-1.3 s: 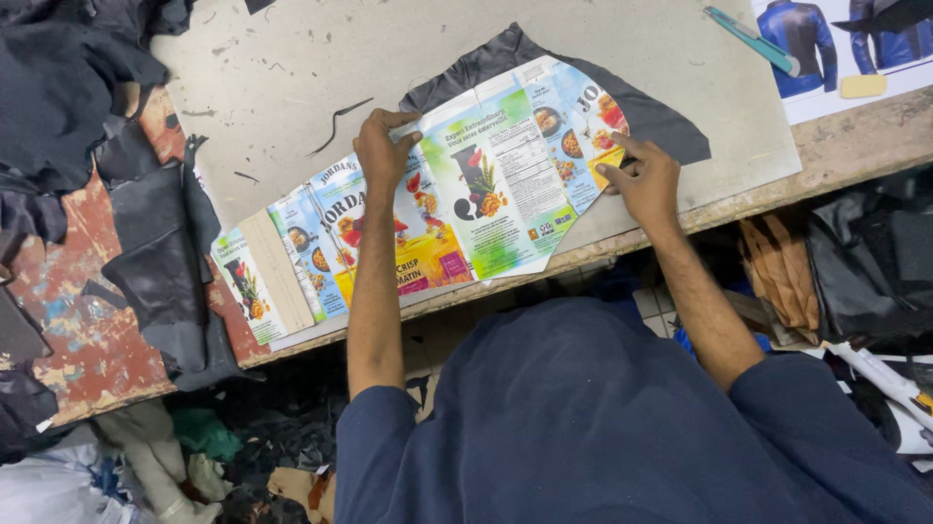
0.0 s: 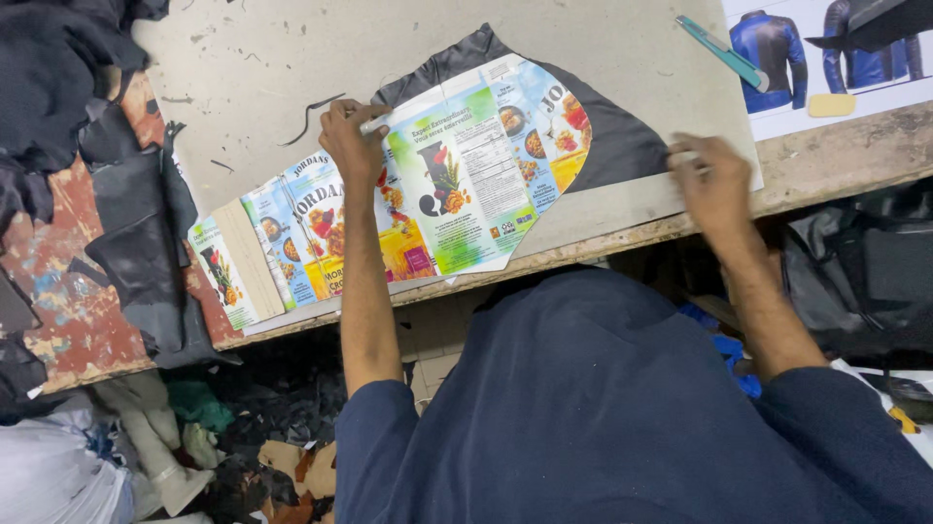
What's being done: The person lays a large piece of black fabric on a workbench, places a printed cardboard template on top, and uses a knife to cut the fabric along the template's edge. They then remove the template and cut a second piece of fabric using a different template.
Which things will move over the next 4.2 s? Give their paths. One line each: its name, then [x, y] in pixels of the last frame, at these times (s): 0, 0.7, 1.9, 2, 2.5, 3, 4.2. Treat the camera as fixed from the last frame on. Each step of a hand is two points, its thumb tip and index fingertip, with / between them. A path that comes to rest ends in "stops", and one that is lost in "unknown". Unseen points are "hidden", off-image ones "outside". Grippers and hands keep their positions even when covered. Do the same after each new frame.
printed cereal-box cardboard template: [408, 195] [416, 193] [400, 190] [398, 193] [399, 193] [394, 188] [393, 183]
pale yellow chalk block: [831, 105] [831, 105] [831, 105] [831, 105] [831, 105] [831, 105] [529, 49]
left hand: [385, 131]/[382, 112] [465, 170]/[410, 118] [393, 152]/[359, 135] [402, 153]/[362, 123] [390, 126]/[368, 120] [389, 126]/[365, 112] [560, 183]/[568, 119]
right hand: [680, 160]/[674, 134] [467, 246]/[456, 230] [544, 194]/[543, 134] [545, 192]/[537, 130] [539, 192]/[537, 124] [535, 192]/[532, 123] [541, 63]/[529, 34]

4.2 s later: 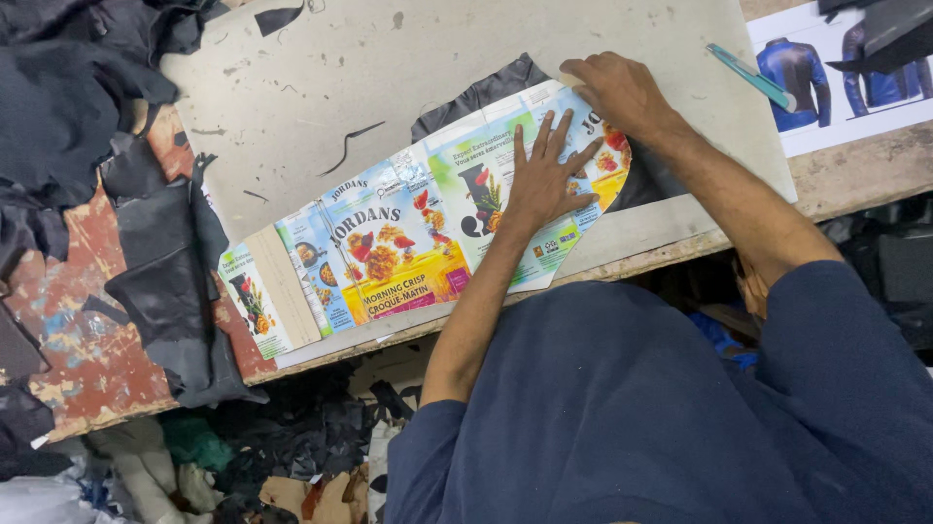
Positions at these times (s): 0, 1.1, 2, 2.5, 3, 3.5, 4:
printed cereal-box cardboard template: [443, 208] [434, 215] [425, 222] stops
pale yellow chalk block: [570, 77] [601, 237] [658, 126] [693, 57] [700, 81] hidden hidden
left hand: [595, 202]/[602, 140] [606, 199]/[608, 145] [517, 212]/[497, 156] [512, 204]/[485, 149] [468, 279]/[427, 200] [473, 285]/[422, 202] [475, 275]/[417, 193]
right hand: [575, 89]/[565, 62] [608, 233]/[616, 224] [468, 126]/[452, 109] [679, 94]/[701, 43] [547, 171]/[579, 114] [420, 160]/[435, 110] [421, 153]/[440, 91]

